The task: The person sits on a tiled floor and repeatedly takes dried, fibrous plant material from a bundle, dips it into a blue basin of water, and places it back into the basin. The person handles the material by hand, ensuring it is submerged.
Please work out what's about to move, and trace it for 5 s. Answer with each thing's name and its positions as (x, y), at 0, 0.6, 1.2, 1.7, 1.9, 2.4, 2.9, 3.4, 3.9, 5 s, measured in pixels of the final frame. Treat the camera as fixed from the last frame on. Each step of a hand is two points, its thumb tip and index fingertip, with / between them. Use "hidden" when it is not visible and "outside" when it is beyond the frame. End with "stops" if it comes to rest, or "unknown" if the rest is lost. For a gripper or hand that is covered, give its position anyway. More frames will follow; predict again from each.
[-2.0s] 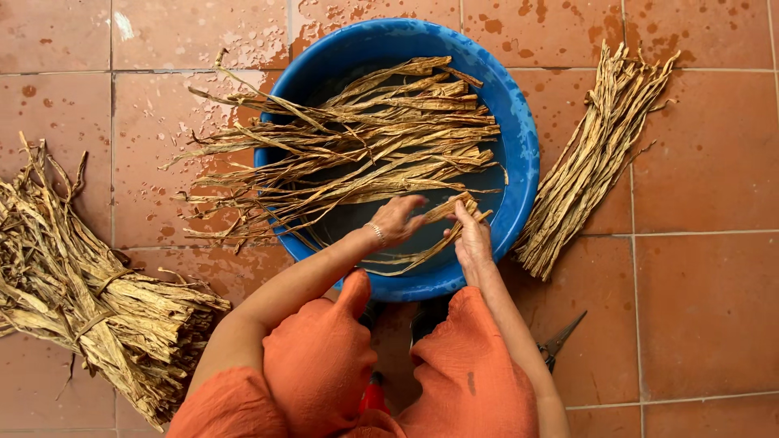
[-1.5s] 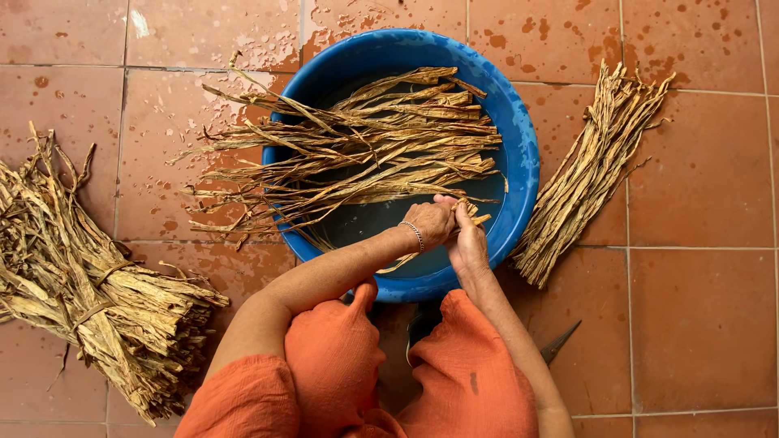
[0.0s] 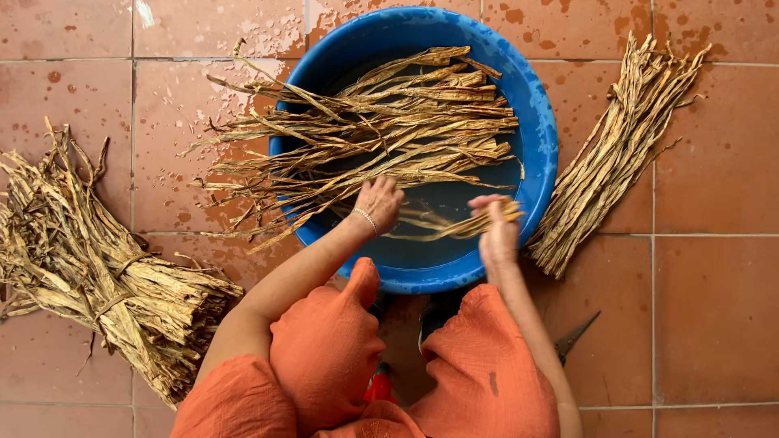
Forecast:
bunch of dried plant stalks: (453, 229) (433, 256) (436, 251) (431, 255) (470, 227) (470, 224) (487, 219) (442, 236) (429, 236) (465, 246)
left hand: (391, 215)/(393, 202) (392, 208)/(410, 203) (423, 221)/(424, 202) (459, 216)/(460, 218) (460, 224)/(464, 231) (442, 229)/(439, 235) (392, 214)/(393, 214) (387, 219)/(395, 210) (397, 211)/(410, 195) (450, 235)/(444, 233)
right hand: (497, 197)/(489, 197) (463, 207)/(460, 206) (465, 203)/(459, 200) (476, 203)/(463, 204) (510, 199)/(497, 199) (569, 199)/(559, 198) (632, 217)/(621, 213) (480, 203)/(480, 200) (479, 200)/(477, 199) (546, 214)/(537, 217)

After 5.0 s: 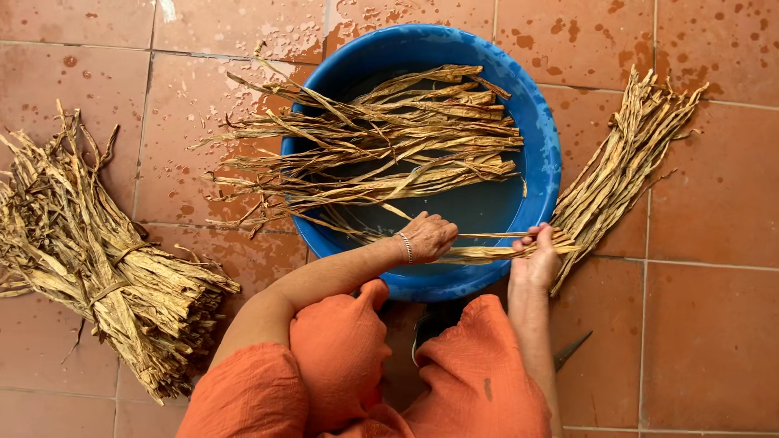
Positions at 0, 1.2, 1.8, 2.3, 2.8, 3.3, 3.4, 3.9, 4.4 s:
bunch of dried plant stalks: (469, 254) (433, 256) (433, 251) (437, 252) (429, 255) (465, 244) (464, 246) (479, 232) (440, 252)
left hand: (454, 243)/(449, 240) (415, 190)/(422, 168) (387, 243)/(403, 234) (392, 228)/(404, 221) (462, 213)/(460, 214) (455, 232)/(447, 234) (450, 234)/(442, 234) (402, 230)/(403, 223) (401, 224)/(409, 213)
right hand: (549, 228)/(540, 230) (481, 207)/(472, 210) (485, 210)/(482, 208) (473, 204)/(476, 205) (470, 207)/(462, 207) (541, 199)/(532, 206) (549, 204)/(541, 210) (612, 229)/(590, 228) (494, 208)/(486, 211)

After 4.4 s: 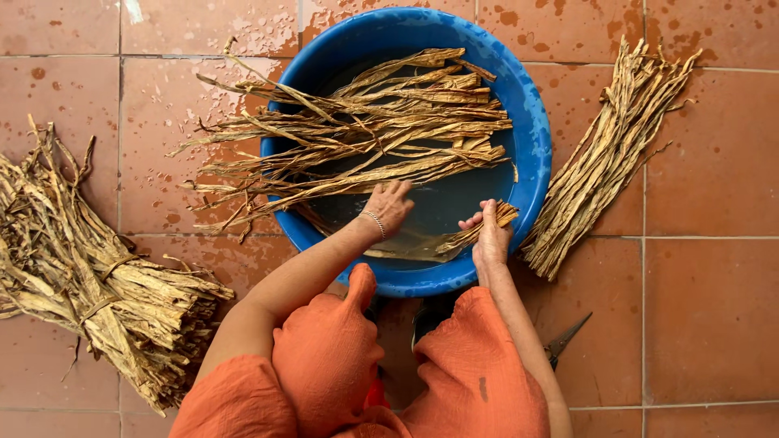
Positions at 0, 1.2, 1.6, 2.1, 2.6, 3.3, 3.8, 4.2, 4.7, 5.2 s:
bunch of dried plant stalks: (436, 248) (424, 266) (421, 264) (464, 237) (472, 228) (439, 247) (435, 260) (444, 255) stops
left hand: (396, 220)/(403, 208) (443, 222)/(440, 225) (447, 217)/(441, 225) (464, 233)/(454, 234) (420, 238)/(416, 236) (393, 225)/(390, 220) (440, 219)/(458, 206) (451, 236)/(467, 233) (439, 242)/(448, 230) (472, 230)/(475, 213)
right hand: (489, 200)/(481, 204) (453, 211)/(453, 214) (452, 215)/(444, 215) (503, 204)/(493, 207) (599, 226)/(586, 229) (512, 214)/(499, 220) (480, 216)/(471, 217) (484, 212)/(477, 208) (493, 210)/(492, 210) (488, 211)/(484, 208)

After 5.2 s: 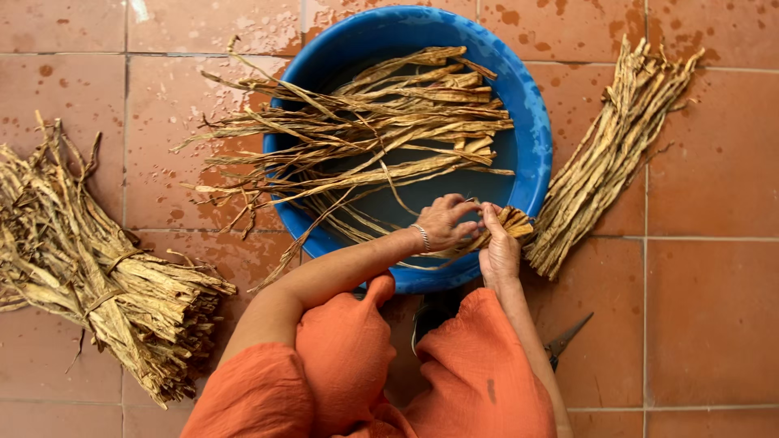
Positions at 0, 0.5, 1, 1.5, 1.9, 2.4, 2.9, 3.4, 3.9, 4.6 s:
bunch of dried plant stalks: (448, 249) (466, 244) (476, 241) (509, 234) (450, 235) (432, 245) (430, 249) (426, 248) (428, 248) (467, 224)
left hand: (473, 228)/(477, 212) (485, 227)/(478, 216) (460, 233)/(453, 233) (388, 224)/(383, 223) (385, 225)/(382, 224) (420, 216)/(430, 202) (423, 238)/(430, 223) (452, 213)/(448, 206) (457, 211)/(458, 209) (424, 229)/(418, 226)
right hand: (490, 209)/(486, 206) (502, 209)/(496, 209) (566, 214)/(563, 218) (654, 237)/(643, 236) (531, 195)/(520, 197) (481, 198)/(478, 201) (463, 203)/(458, 201) (462, 202)/(460, 195) (466, 203)/(452, 198) (576, 208)/(565, 208)

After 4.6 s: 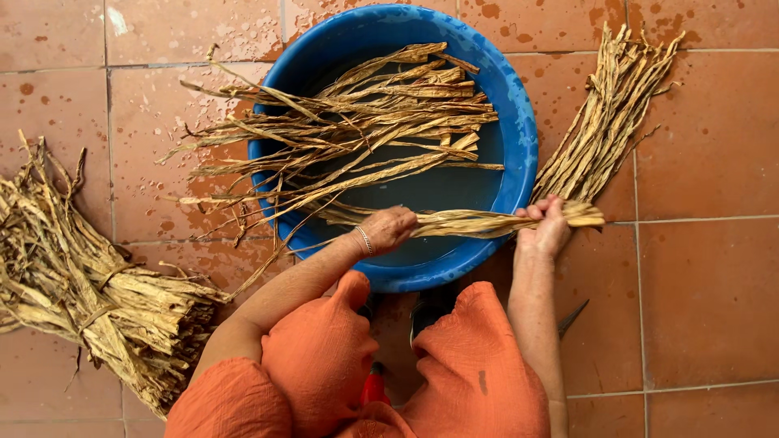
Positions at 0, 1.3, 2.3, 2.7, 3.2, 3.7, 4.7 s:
bunch of dried plant stalks: (456, 223) (411, 254) (413, 251) (452, 222) (459, 224) (411, 256) (415, 259)
left hand: (414, 230)/(408, 227) (395, 214)/(399, 208) (441, 224)/(440, 216) (429, 230)/(422, 233) (356, 231)/(355, 231) (387, 202)/(404, 179) (407, 229)/(403, 210)
right hand: (565, 201)/(553, 201) (449, 207)/(441, 209) (457, 200)/(444, 201) (529, 193)/(520, 192) (573, 198)/(556, 199) (446, 207)/(441, 206) (441, 212)/(433, 209)

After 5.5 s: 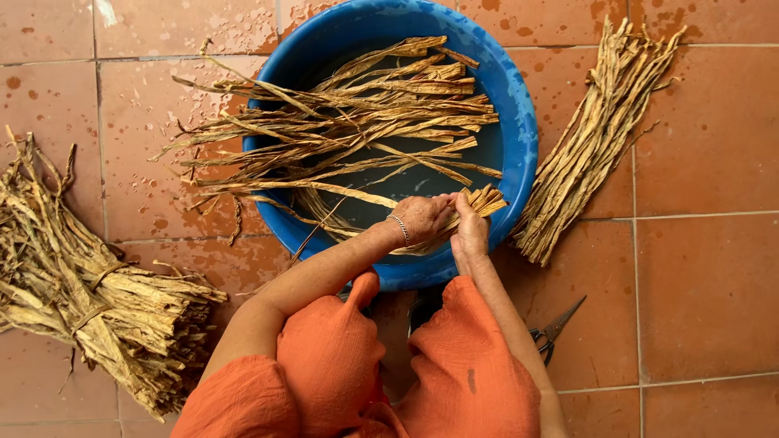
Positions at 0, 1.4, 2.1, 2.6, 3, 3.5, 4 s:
bunch of dried plant stalks: (426, 242) (428, 247) (425, 247) (445, 236) (470, 229) (453, 244) (423, 250)
left hand: (451, 212)/(449, 204) (396, 190)/(406, 178) (433, 225)/(441, 209) (470, 221)/(463, 216) (426, 229)/(420, 226) (358, 228)/(369, 223) (442, 204)/(462, 184)
right hand: (467, 191)/(455, 196) (464, 201)/(457, 201) (456, 201)/(450, 196) (480, 199)/(466, 197) (576, 213)/(564, 211) (510, 196)/(504, 200) (453, 209)/(454, 205)

